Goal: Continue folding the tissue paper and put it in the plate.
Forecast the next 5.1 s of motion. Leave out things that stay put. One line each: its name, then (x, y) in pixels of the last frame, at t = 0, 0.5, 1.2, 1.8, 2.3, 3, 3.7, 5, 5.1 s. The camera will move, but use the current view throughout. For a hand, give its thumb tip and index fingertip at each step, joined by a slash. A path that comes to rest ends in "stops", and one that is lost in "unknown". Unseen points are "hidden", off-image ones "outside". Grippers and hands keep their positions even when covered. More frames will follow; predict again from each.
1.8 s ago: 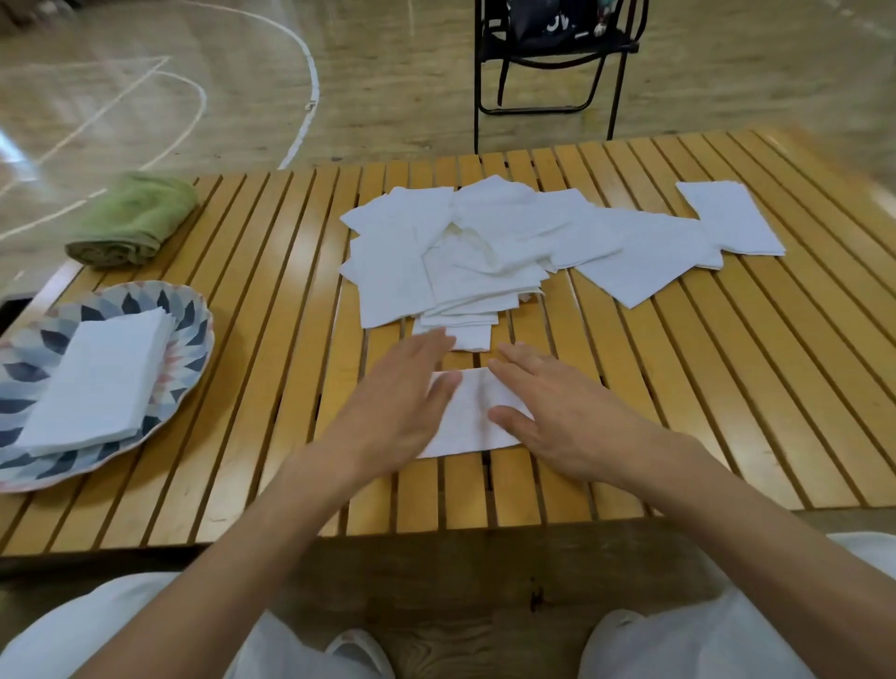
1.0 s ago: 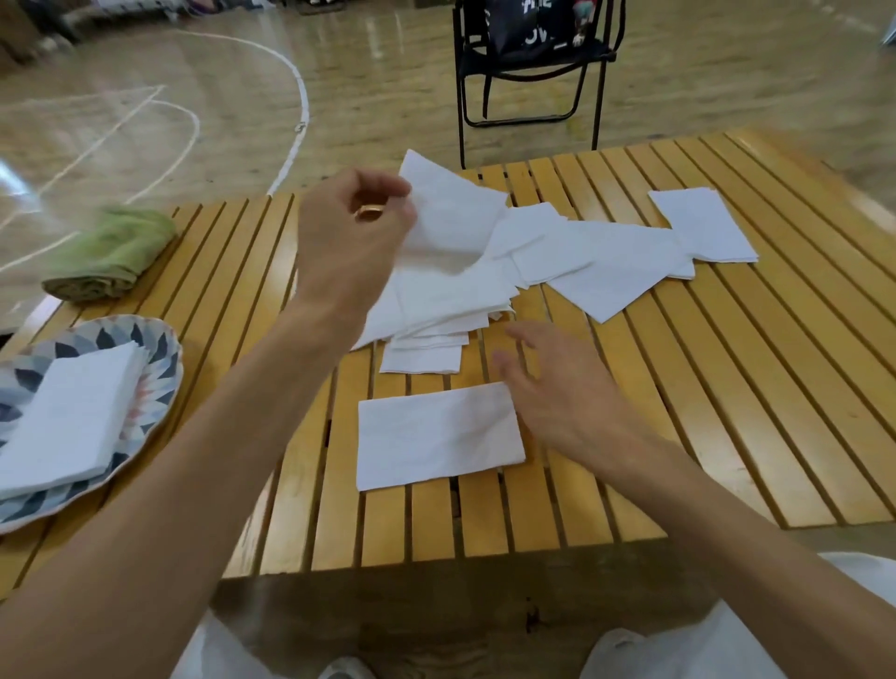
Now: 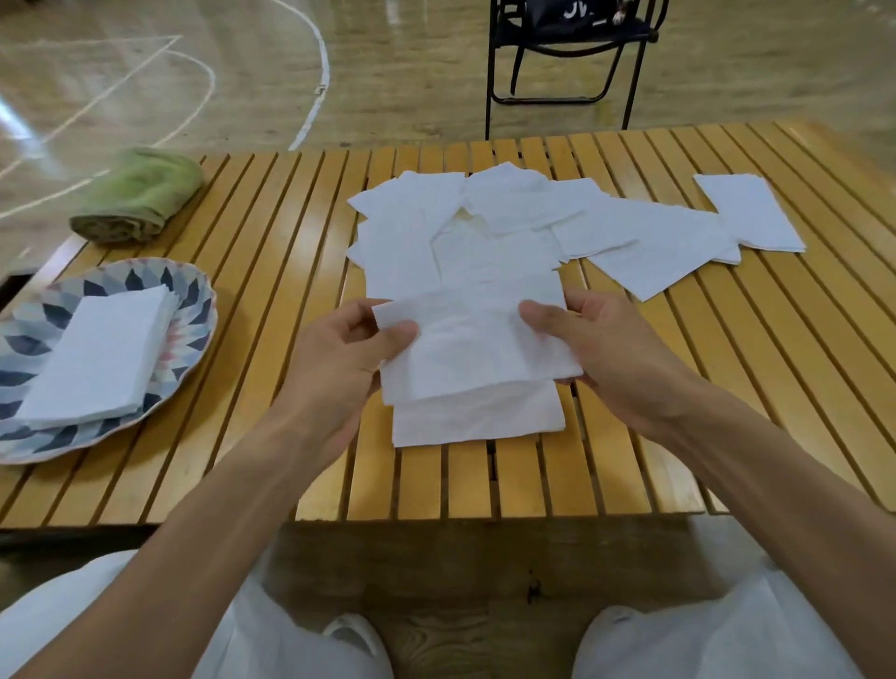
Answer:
white tissue: (476, 339) (479, 386) (482, 396) (486, 402) (486, 402) (486, 402) (486, 402) hidden hidden
white tissue: (396, 263) (396, 263) (396, 263) (396, 263) (396, 263) (415, 268) (470, 355) (483, 397) (485, 397)
left hand: (413, 325)/(408, 307) (418, 358)/(406, 367) (429, 376)/(415, 343) (481, 420)/(484, 382) (438, 318)/(438, 305) (402, 263)/(406, 256) (466, 319)/(471, 314) (416, 373)/(409, 380) (417, 374)/(410, 379)
right hand: (525, 306)/(509, 297) (524, 364)/(521, 352) (528, 376)/(551, 362) (499, 422)/(481, 367) (499, 422)/(481, 364) (498, 422)/(482, 362) (500, 330)/(489, 339) (531, 370)/(551, 394) (532, 372)/(555, 398)

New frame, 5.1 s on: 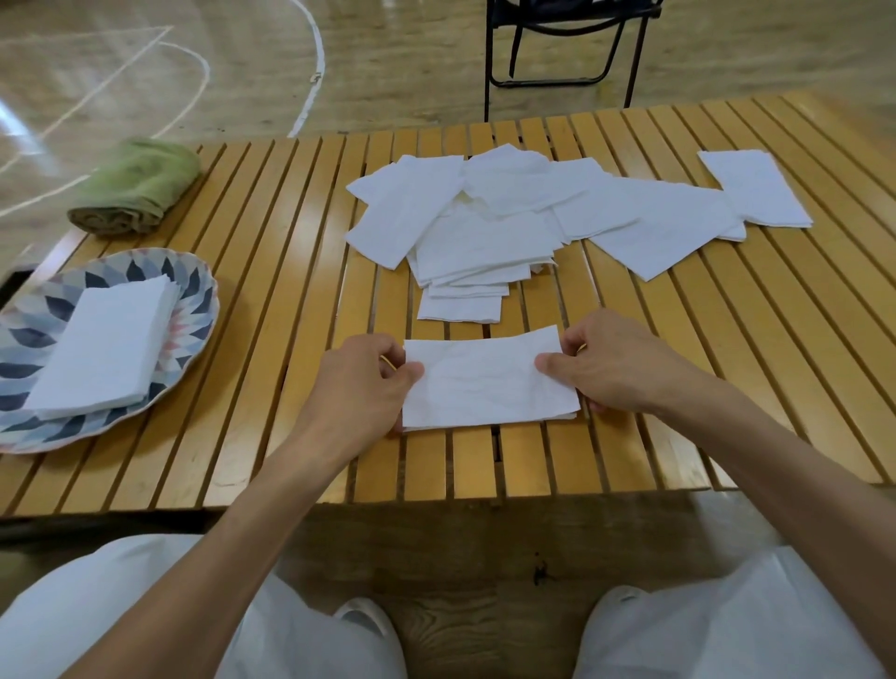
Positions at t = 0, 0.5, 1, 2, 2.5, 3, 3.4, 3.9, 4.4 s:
white tissue: (405, 211) (405, 211) (405, 211) (446, 232) (516, 280) (487, 308) (482, 339) (488, 371) (490, 374)
left hand: (421, 357)/(413, 363) (461, 367)/(464, 323) (466, 397)/(455, 332) (403, 258)/(409, 226) (394, 308)/(436, 313) (418, 296)/(422, 290) (412, 316)/(417, 308) (420, 347)/(419, 360) (423, 354)/(414, 371)
right hand: (536, 353)/(559, 378) (511, 350)/(520, 330) (520, 390)/(526, 319) (519, 311)/(522, 290) (572, 274)/(551, 271) (541, 319)/(524, 301) (540, 322)/(532, 332) (541, 352)/(546, 359) (549, 363)/(557, 369)

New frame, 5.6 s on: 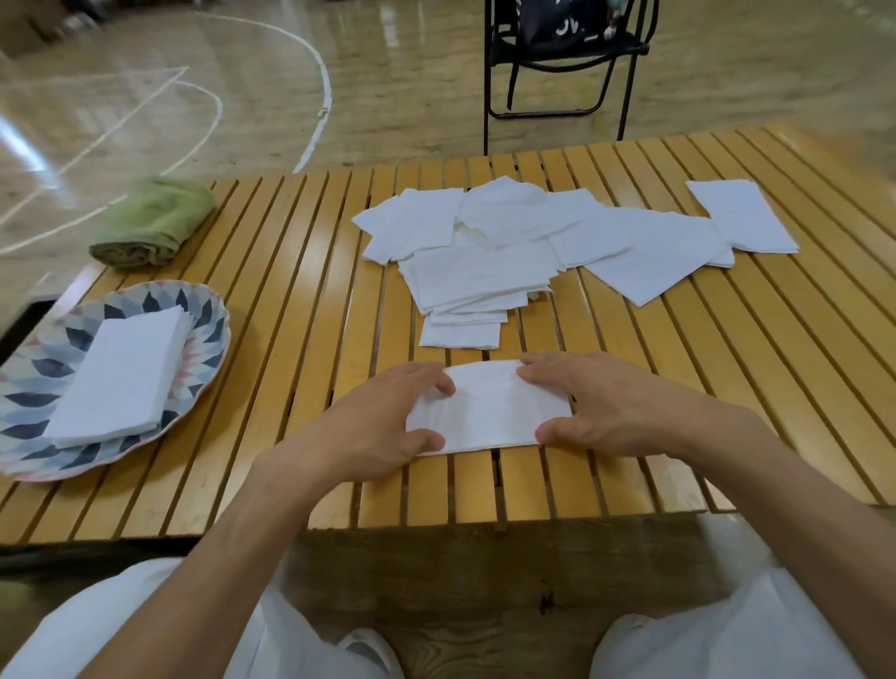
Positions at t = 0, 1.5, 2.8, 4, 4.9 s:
white tissue: (518, 216) (466, 290) (465, 356) (489, 367) (491, 371)
left hand: (444, 438)/(458, 386) (431, 249)/(447, 225) (413, 316)/(436, 316) (429, 332)/(442, 313) (419, 352)/(423, 334)
right hand: (528, 426)/(513, 355) (560, 281)/(533, 328) (541, 336)/(524, 300) (531, 320)/(512, 314) (533, 343)/(536, 306)

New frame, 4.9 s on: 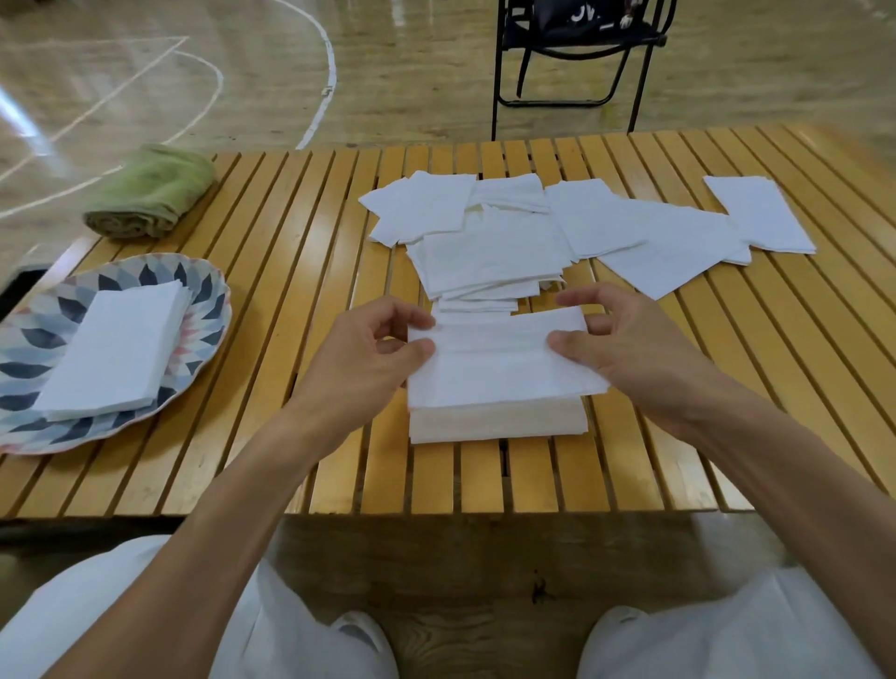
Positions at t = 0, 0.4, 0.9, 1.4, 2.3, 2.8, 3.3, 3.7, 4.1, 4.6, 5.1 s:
white tissue: (503, 360) (497, 387) (497, 392) (498, 400) stops
white tissue: (424, 206) (424, 206) (424, 206) (424, 206) (424, 206) (423, 204) (425, 317) (485, 344) (502, 353) (493, 339) (491, 345)
left hand: (430, 338)/(435, 319) (437, 369)/(439, 341) (434, 375)/(436, 340) (480, 402)/(488, 349) (437, 243)/(431, 218) (396, 230)/(397, 214) (445, 228)/(464, 203) (399, 250)/(468, 268) (462, 334)/(423, 252) (440, 321)/(435, 292) (437, 316)/(435, 298)
right hand: (548, 333)/(552, 295) (544, 365)/(544, 326) (552, 357)/(553, 321) (512, 397)/(495, 352) (541, 342)/(535, 307) (545, 345)/(544, 303) (526, 299)/(563, 214) (549, 307)/(520, 301) (551, 300)/(523, 308) (555, 300)/(572, 225) (537, 315)/(543, 307)

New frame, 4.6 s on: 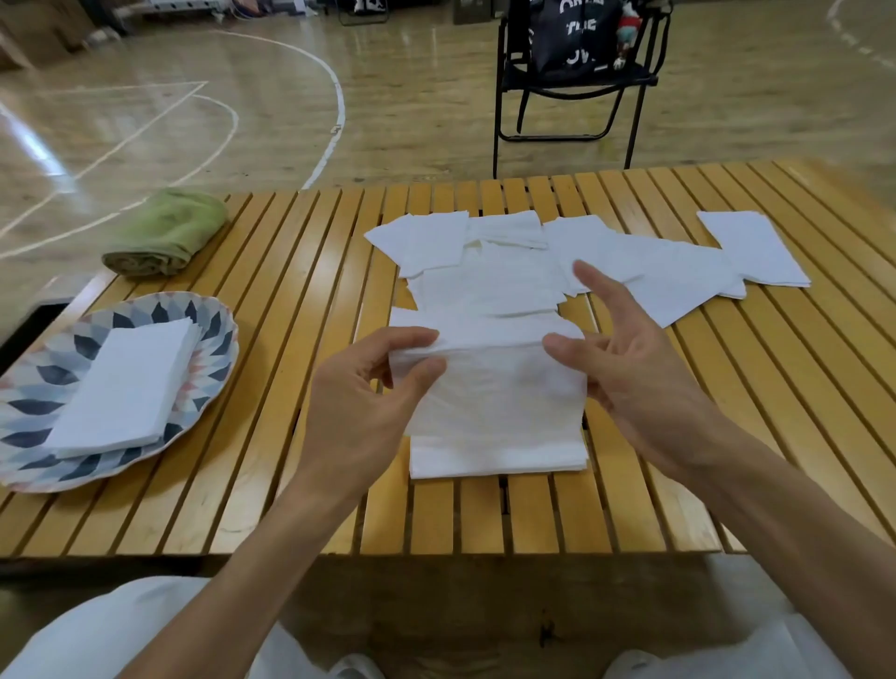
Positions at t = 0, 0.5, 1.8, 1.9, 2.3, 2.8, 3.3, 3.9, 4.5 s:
white tissue: (491, 375) (489, 382) (496, 426) stops
white tissue: (431, 241) (431, 241) (431, 241) (431, 241) (431, 241) (431, 241) (431, 241) (451, 266) (495, 365)
left hand: (438, 362)/(433, 333) (435, 357)/(433, 339) (433, 390)/(425, 364) (433, 394)/(424, 363) (486, 431)/(493, 389) (478, 403)/(480, 353) (463, 272)/(465, 255) (435, 244)/(455, 220) (439, 357)/(429, 302)
right hand: (549, 342)/(565, 268) (532, 355)/(538, 348) (545, 402)/(568, 422) (546, 401)/(567, 419) (511, 432)/(498, 382) (521, 409)/(518, 359) (557, 354)/(558, 313) (558, 345)/(565, 301) (548, 344)/(534, 329)

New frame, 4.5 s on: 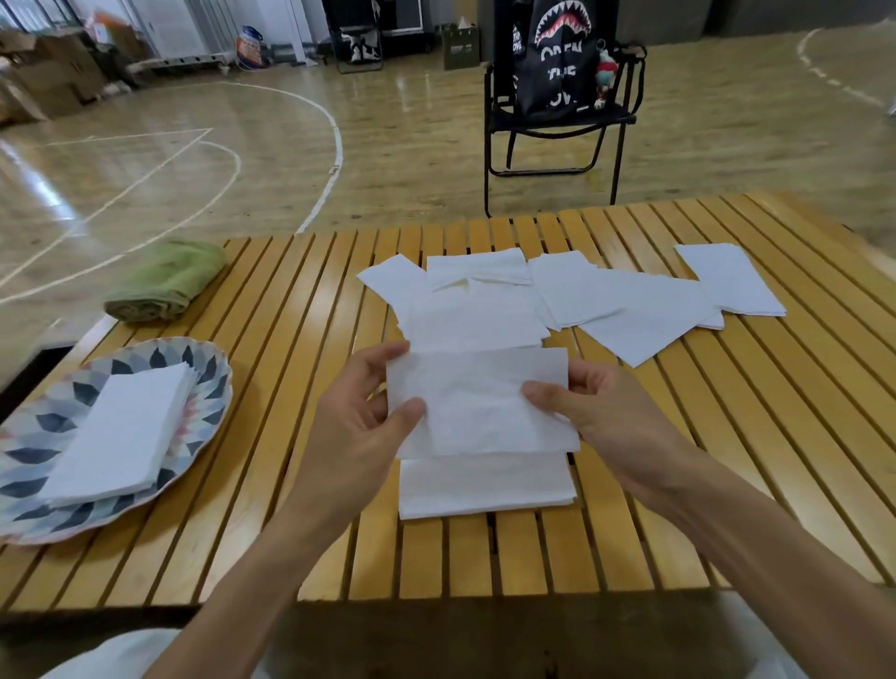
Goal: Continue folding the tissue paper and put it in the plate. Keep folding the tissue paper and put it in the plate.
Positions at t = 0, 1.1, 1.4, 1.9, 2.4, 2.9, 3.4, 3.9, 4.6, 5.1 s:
stack of folded white tissues: (486, 484) (486, 484) (488, 474) (486, 481) (486, 406) (478, 424) (479, 428) (466, 410) (86, 408) (107, 427)
white tissue: (482, 402) (486, 457) (490, 464) (488, 476) hidden hidden hidden hidden hidden hidden
left hand: (422, 400)/(412, 347) (426, 457)/(408, 414) (439, 471)/(457, 412) (448, 477)/(469, 410) (477, 407)/(482, 359) (468, 420)/(478, 366) (465, 430)/(490, 374) (455, 411)/(473, 361) (50, 395)/(59, 377) (86, 420)/(75, 404)
right hand: (527, 384)/(515, 369) (530, 444)/(550, 424) (523, 455)/(539, 426) (515, 456)/(520, 441) (483, 402)/(471, 366) (485, 423)/(456, 382) (485, 428)/(454, 387) (478, 416)/(443, 374) (128, 392)/(143, 371) (146, 401)/(152, 389)

